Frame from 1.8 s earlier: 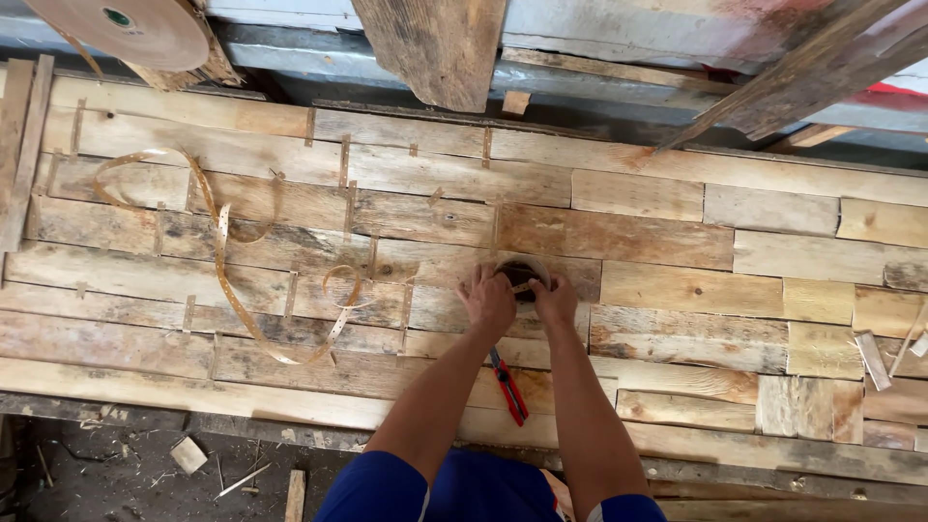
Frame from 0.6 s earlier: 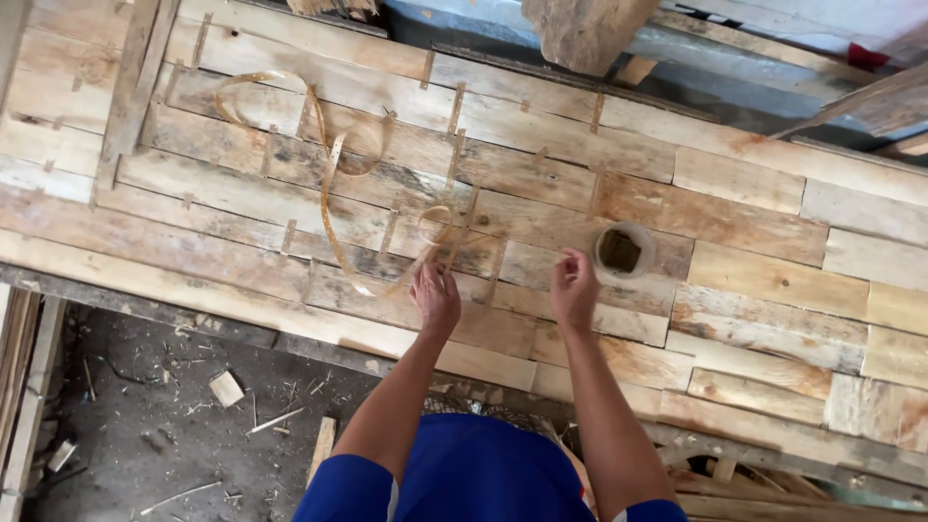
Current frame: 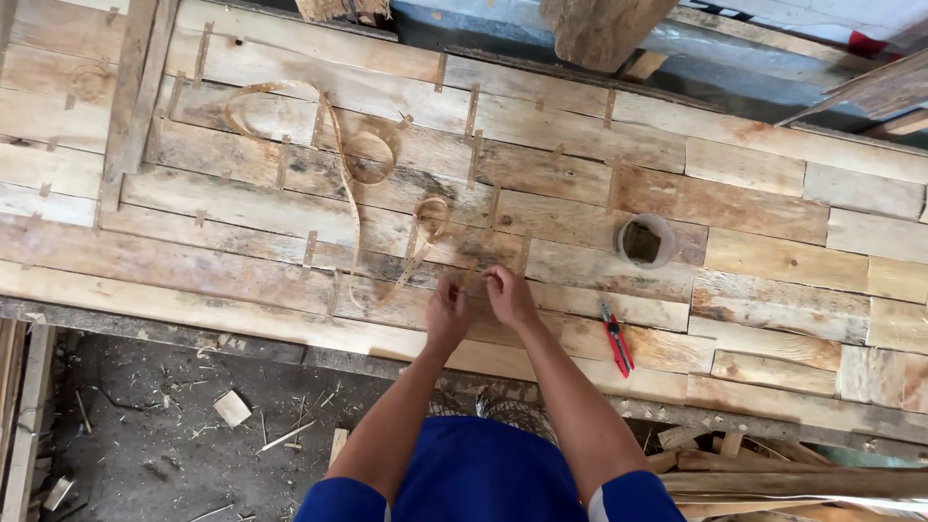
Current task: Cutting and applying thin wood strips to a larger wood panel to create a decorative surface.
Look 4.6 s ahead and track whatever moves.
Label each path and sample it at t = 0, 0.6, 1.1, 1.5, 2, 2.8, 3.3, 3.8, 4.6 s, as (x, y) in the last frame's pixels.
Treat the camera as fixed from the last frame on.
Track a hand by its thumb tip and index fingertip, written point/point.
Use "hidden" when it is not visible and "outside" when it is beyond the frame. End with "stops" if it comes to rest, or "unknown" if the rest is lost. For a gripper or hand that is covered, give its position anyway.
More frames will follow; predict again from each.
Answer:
short piece of brown tape: (473, 284) (463, 283) (464, 281) (462, 277) (461, 279) (460, 280) (461, 279) (453, 286) (440, 298)
left hand: (463, 288)/(458, 290) (455, 295)/(455, 296) (460, 291)/(461, 298) (456, 288)/(458, 294) (456, 288)/(458, 296) (457, 288)/(459, 295) (459, 286)/(455, 291) (481, 300)/(478, 299) (424, 301)/(428, 302)
right hand: (487, 277)/(484, 272) (491, 278)/(492, 270) (476, 271)/(481, 265) (470, 264)/(479, 264) (466, 261)/(479, 264) (461, 267)/(482, 265) (458, 269)/(481, 266) (458, 270)/(481, 266) (464, 263)/(481, 265)

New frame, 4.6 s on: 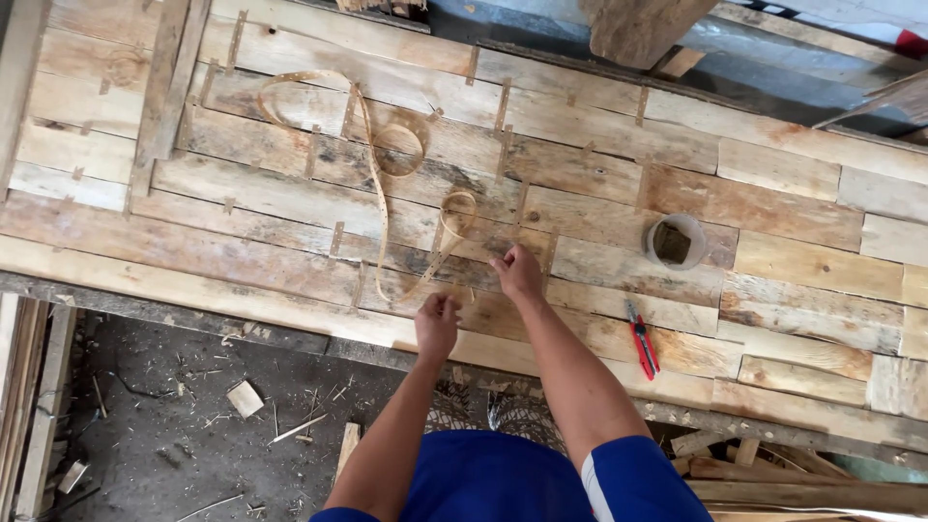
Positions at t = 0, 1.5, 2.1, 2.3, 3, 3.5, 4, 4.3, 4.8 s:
short piece of brown tape: (467, 294) (592, 298) (682, 258) (687, 258) (705, 249) (557, 284) (477, 294) (461, 289) (461, 290)
left hand: (451, 297)/(455, 298) (585, 295)/(579, 295) (672, 282)/(690, 253) (678, 281)/(692, 252) (642, 274)/(643, 264) (497, 301)/(497, 286) (444, 314)/(450, 285) (439, 312)/(450, 287) (434, 313)/(457, 291)
right hand: (491, 261)/(508, 263) (601, 295)/(601, 299) (688, 257)/(691, 255) (687, 255)/(688, 255) (715, 250)/(717, 251) (559, 282)/(562, 282) (479, 289)/(483, 288) (465, 289)/(469, 288) (464, 289)/(469, 288)

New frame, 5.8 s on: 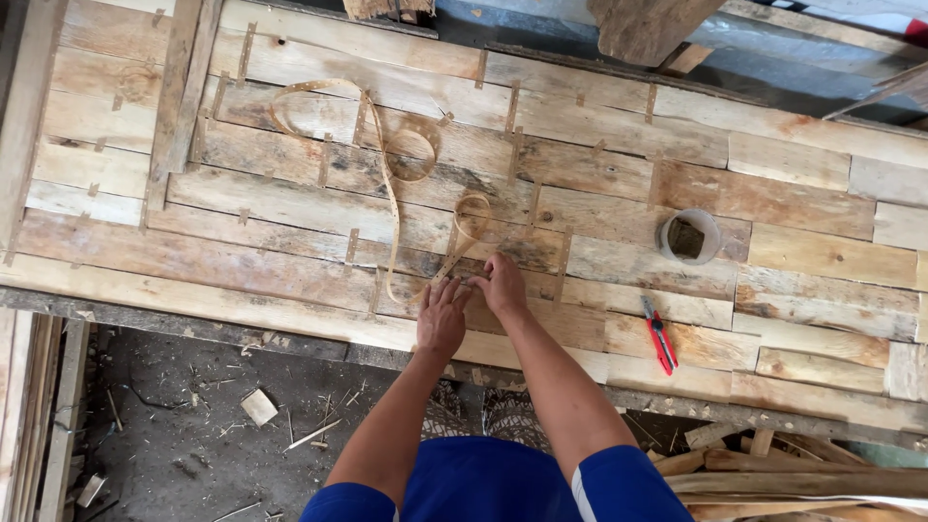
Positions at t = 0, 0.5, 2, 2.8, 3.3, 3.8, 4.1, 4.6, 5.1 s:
short piece of brown tape: hidden hidden (487, 288) (496, 295) (556, 290) (594, 264) (581, 216) (579, 99) (579, 60)
left hand: (458, 311)/(469, 289) (456, 315)/(468, 292) (455, 306)/(460, 300) (467, 322)/(465, 294) (512, 299)/(506, 290) (555, 276)/(549, 269) (555, 233)/(549, 228) (547, 170)/(544, 169) (523, 161)/(521, 160)
right hand: (468, 279)/(489, 270) (469, 279)/(488, 268) (486, 278)/(492, 272) (495, 296)/(501, 295) (562, 291)/(562, 285) (595, 265)/(594, 265) (585, 217)/(584, 218) (581, 99)/(577, 104) (577, 67)/(578, 63)

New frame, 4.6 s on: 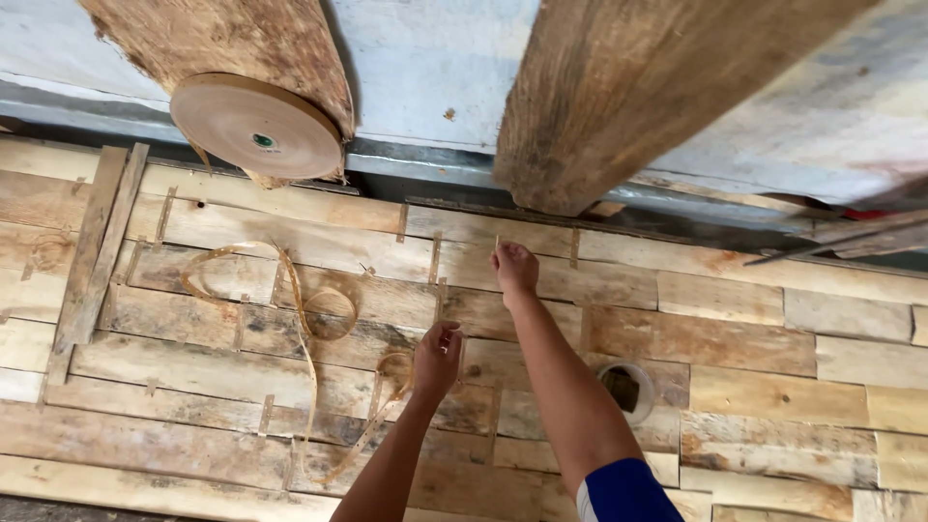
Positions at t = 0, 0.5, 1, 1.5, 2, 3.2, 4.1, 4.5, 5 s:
short piece of brown tape: (497, 242) (497, 201) hidden hidden hidden hidden hidden hidden hidden
medium length of brown tape: hidden hidden hidden hidden hidden hidden (499, 321) (493, 330) (497, 373)
left hand: (458, 331)/(457, 326) (434, 321)/(433, 317) (430, 324)/(429, 320) (350, 356)/(348, 344) (376, 380)/(373, 370) (455, 380)/(455, 381) (447, 350)/(430, 321) (501, 385)/(499, 382) (570, 418)/(557, 419)
right hand: (499, 243)/(496, 247) (495, 208)/(497, 203) (491, 210)/(488, 212) (394, 370)/(402, 352) (437, 346)/(434, 342) (463, 375)/(465, 369) (485, 364)/(494, 340) (516, 368)/(516, 366) (597, 403)/(596, 401)

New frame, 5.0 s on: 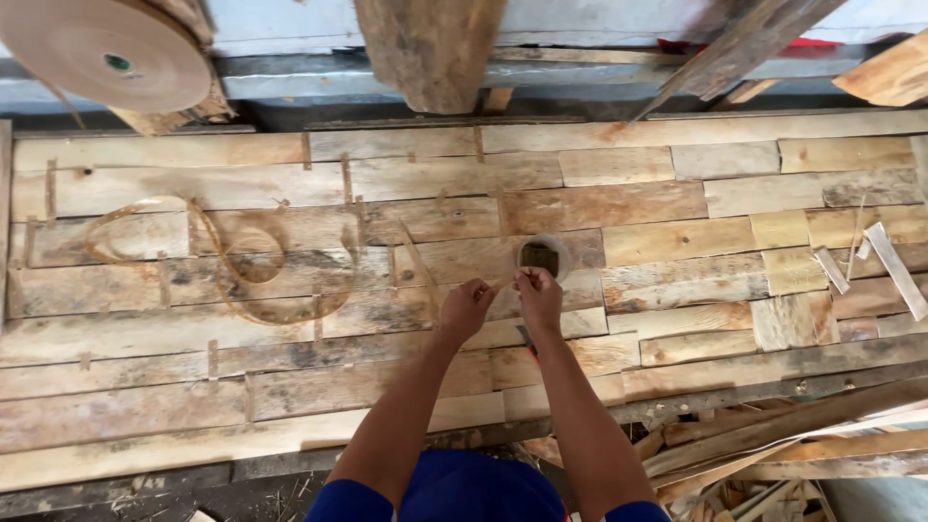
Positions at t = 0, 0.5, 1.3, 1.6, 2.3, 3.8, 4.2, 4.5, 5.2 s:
medium length of brown tape: (423, 268) (448, 274) (454, 269) (464, 254) (378, 349) (222, 485) (235, 495) (229, 495) (227, 497)
left hand: (495, 289)/(486, 295) (527, 268)/(515, 279) (523, 272)/(505, 288) (467, 274)/(461, 277) (357, 366)/(358, 369) (327, 439)/(332, 426) (333, 449)/(329, 443) (330, 449)/(328, 448) (326, 452)/(326, 451)
right hand: (519, 272)/(519, 272) (554, 250)/(574, 238) (540, 253)/(566, 249) (559, 240)/(582, 239) (393, 326)/(394, 325) (353, 408)/(353, 403) (359, 412)/(365, 407) (354, 411)/(361, 407) (349, 415)/(356, 414)

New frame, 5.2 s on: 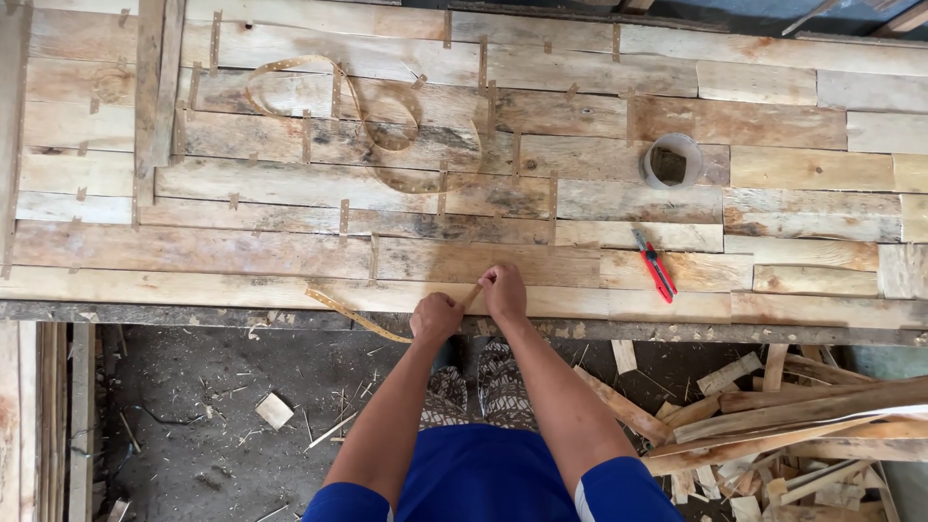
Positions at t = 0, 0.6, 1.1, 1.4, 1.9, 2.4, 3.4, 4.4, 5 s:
medium length of brown tape: (371, 326) (371, 326) (370, 327) (369, 325) (371, 318) (371, 318) (389, 324) (509, 324) (526, 315)
red utility knife: (655, 267) (655, 267) (655, 267) (655, 267) (655, 267) (655, 267) (655, 267) (631, 259) (647, 259)
left hand: (459, 306)/(455, 308) (460, 306)/(455, 307) (466, 307)/(458, 310) (466, 309)/(460, 309) (487, 321)/(483, 321) (460, 286)/(452, 287) (478, 287)/(472, 284) (584, 276)/(579, 255) (587, 277)/(582, 253)
right hand: (480, 278)/(486, 279) (482, 277)/(495, 274) (475, 286)/(497, 273) (475, 285)/(499, 272) (477, 288)/(501, 273) (475, 287)/(501, 270) (489, 272)/(497, 274) (650, 259)/(664, 244) (669, 258)/(680, 243)

